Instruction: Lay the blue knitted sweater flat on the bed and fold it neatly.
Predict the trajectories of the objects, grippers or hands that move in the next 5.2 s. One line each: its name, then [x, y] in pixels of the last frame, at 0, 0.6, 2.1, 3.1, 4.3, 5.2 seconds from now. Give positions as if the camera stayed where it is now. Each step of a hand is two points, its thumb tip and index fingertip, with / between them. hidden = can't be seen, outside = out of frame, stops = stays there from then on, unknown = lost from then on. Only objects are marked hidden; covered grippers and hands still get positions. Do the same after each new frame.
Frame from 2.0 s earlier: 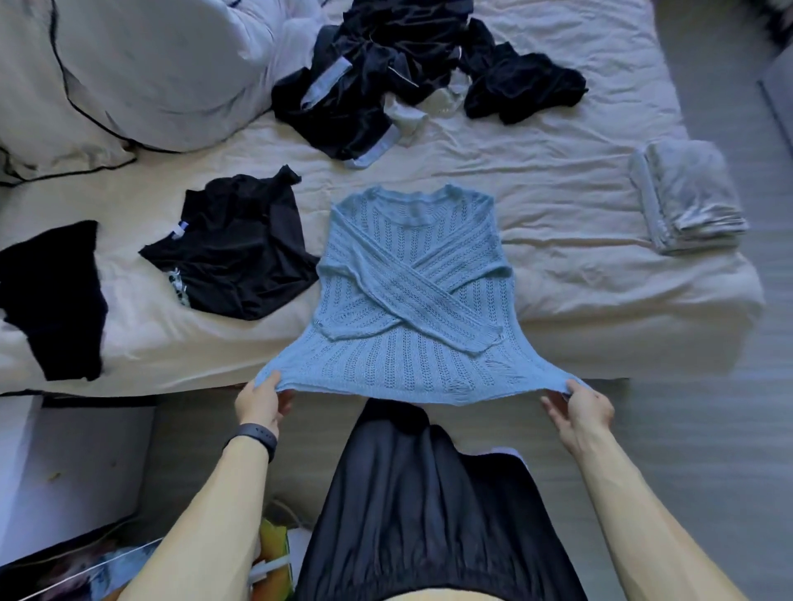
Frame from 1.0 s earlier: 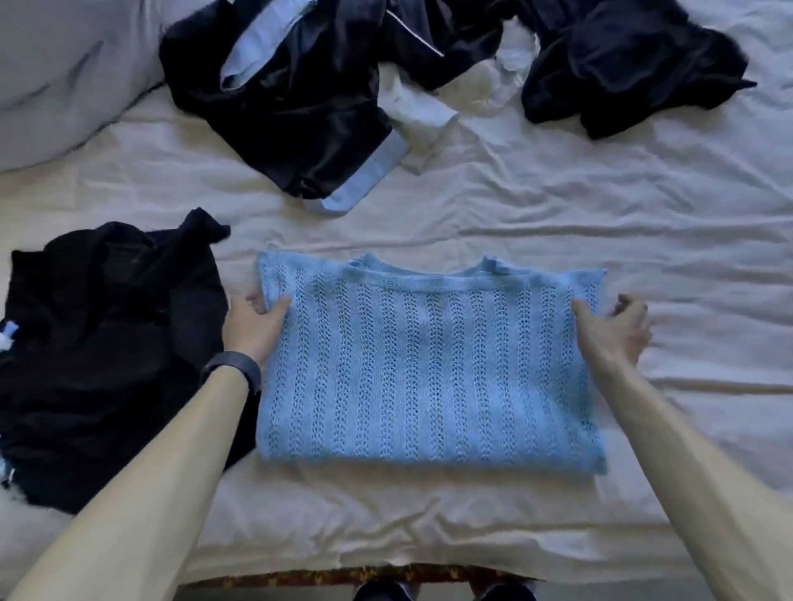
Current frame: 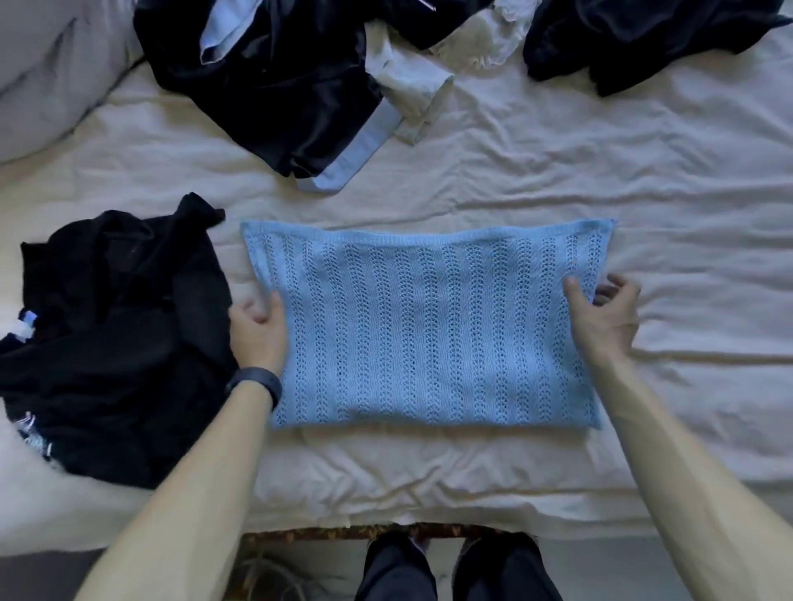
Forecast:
blue knitted sweater: [430, 326] [429, 327] [433, 376] [433, 376] [451, 377] [370, 380]
left hand: [276, 293]/[255, 302] [255, 411]/[262, 406] [431, 431]/[409, 383] [624, 481]/[588, 424] [672, 487]/[640, 453] [316, 510]/[320, 486]
right hand: [567, 278]/[602, 282] [602, 421]/[603, 413] [455, 425]/[470, 372] [661, 429]/[665, 380] [584, 330]/[584, 330] [389, 310]/[393, 288]

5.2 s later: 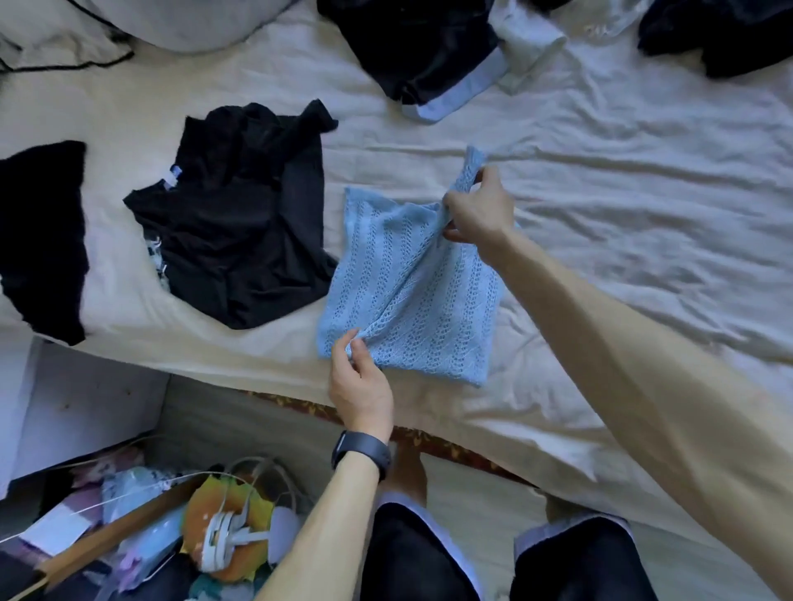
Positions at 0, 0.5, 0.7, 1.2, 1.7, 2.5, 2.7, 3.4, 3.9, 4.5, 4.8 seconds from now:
blue knitted sweater: [415, 285] [405, 293] [402, 295] [402, 282] [409, 288] [394, 389] [392, 393] [408, 347] [414, 347] [413, 345] [433, 369]
left hand: [350, 340]/[357, 330] [306, 341]/[315, 336] [307, 339]/[311, 335] [333, 331]/[329, 334] [326, 337]/[324, 335] [294, 451]/[287, 438] [295, 450]/[285, 431] [339, 287]/[334, 305] [362, 275]/[345, 292] [363, 282]/[366, 285] [374, 297]/[388, 306]
right hand: [453, 201]/[461, 186] [338, 219]/[351, 206] [327, 223]/[337, 208] [420, 337]/[434, 354] [463, 386]/[475, 366] [435, 514]/[439, 481] [434, 511]/[435, 480] [476, 331]/[481, 347] [480, 333]/[484, 354] [474, 331]/[484, 347] [514, 372]/[511, 385]

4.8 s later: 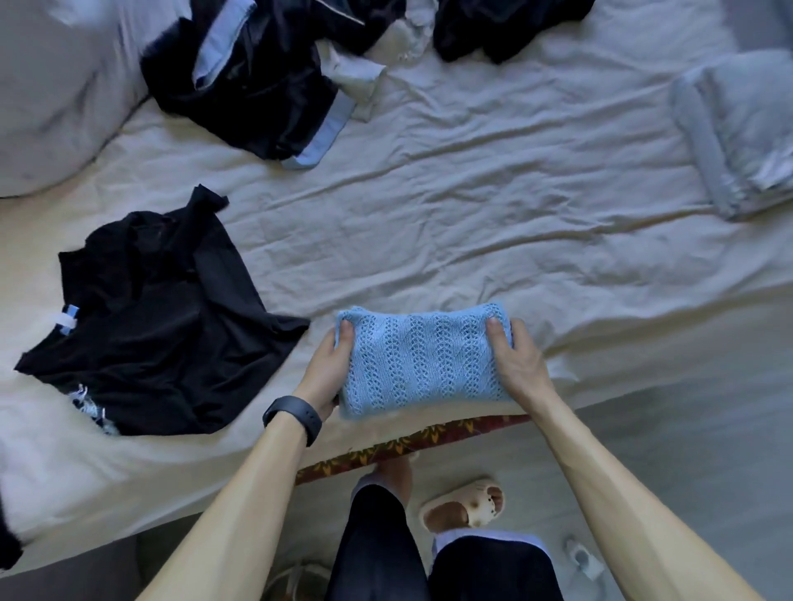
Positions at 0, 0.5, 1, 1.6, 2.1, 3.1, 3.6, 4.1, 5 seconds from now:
blue knitted sweater: [424, 359] outside hidden hidden hidden outside outside outside [746, 128]
right hand: [491, 318]/[492, 333] outside unknown

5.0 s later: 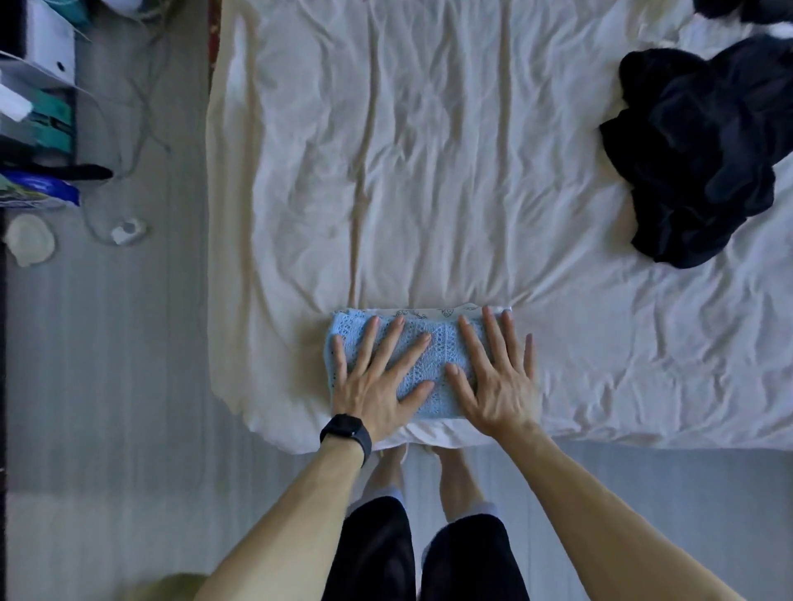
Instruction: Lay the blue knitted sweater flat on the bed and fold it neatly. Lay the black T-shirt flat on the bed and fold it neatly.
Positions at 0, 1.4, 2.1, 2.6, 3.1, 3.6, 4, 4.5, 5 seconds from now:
left hand: [426, 381]/[419, 333] [372, 434]/[393, 371] unknown
right hand: [453, 362]/[468, 318] [570, 525]/[566, 464] unknown

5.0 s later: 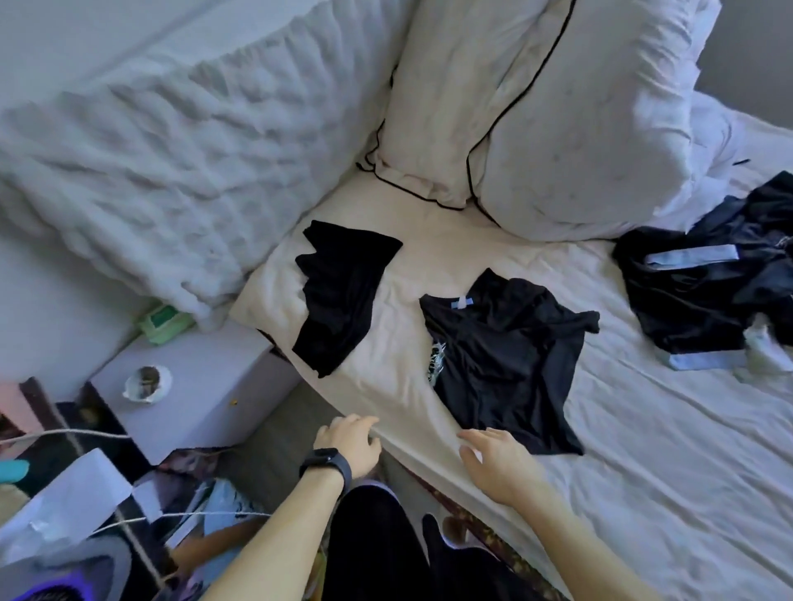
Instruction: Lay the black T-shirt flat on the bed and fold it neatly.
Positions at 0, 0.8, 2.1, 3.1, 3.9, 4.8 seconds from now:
black T-shirt with butterfly logo: [511, 359] [507, 349] [600, 175] outside outside [539, 124]
left hand: [378, 434]/[380, 414] [370, 327]/[375, 315] outside unknown
right hand: [465, 442]/[458, 428] [445, 325]/[457, 319] [673, 214]/[738, 90] [674, 32]/outside [606, 6]/outside outside

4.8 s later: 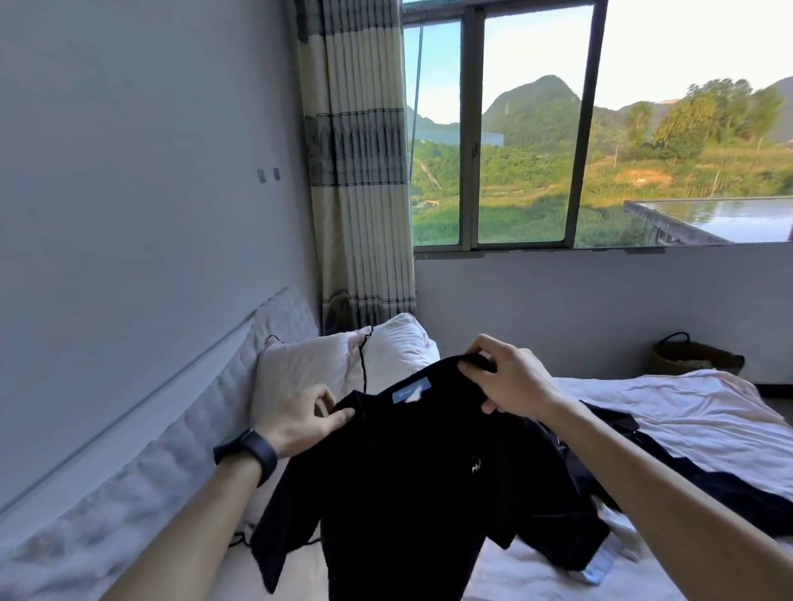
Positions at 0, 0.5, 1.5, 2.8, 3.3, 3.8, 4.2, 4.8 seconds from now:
black T-shirt with butterfly logo: [409, 489] [433, 543] outside outside outside outside outside outside
left hand: [349, 415]/[332, 417] [341, 438]/[340, 440] outside outside outside outside outside outside
right hand: [461, 360]/[468, 363] [540, 452]/[546, 452] outside outside outside outside outside outside

